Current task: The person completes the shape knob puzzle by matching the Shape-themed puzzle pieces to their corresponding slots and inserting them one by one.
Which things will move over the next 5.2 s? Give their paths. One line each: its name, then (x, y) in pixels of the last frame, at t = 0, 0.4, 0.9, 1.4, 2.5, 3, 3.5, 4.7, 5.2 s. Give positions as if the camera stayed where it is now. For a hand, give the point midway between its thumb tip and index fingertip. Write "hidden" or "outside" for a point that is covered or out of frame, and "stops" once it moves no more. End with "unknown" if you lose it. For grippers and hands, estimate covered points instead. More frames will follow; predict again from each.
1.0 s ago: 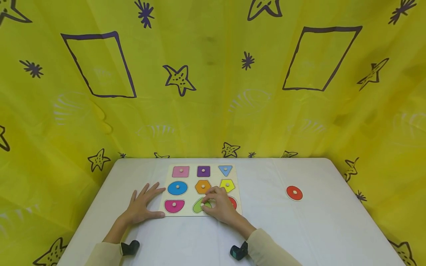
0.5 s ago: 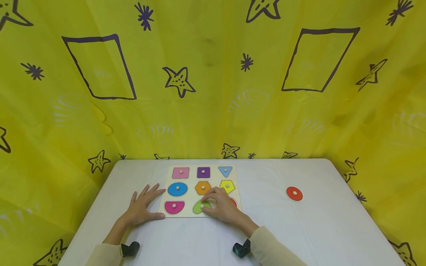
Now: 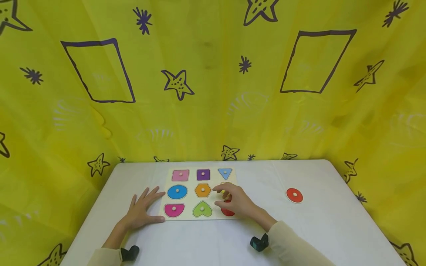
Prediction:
red circle knob puzzle piece: (294, 195) (294, 195) (294, 195) (294, 195) (294, 194) (294, 194) (294, 194) (291, 189) (282, 186)
right hand: (218, 198) (242, 188) (272, 183) (290, 185) (297, 196) (297, 196) (297, 195) (294, 190) (286, 187)

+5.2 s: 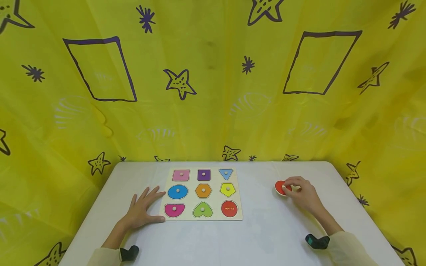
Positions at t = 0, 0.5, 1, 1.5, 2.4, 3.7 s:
red circle knob puzzle piece: (283, 188) (270, 186) (256, 188) (242, 193) (230, 205) (229, 208)
right hand: (287, 188) (274, 186) (259, 189) (244, 194) (233, 207) (232, 210)

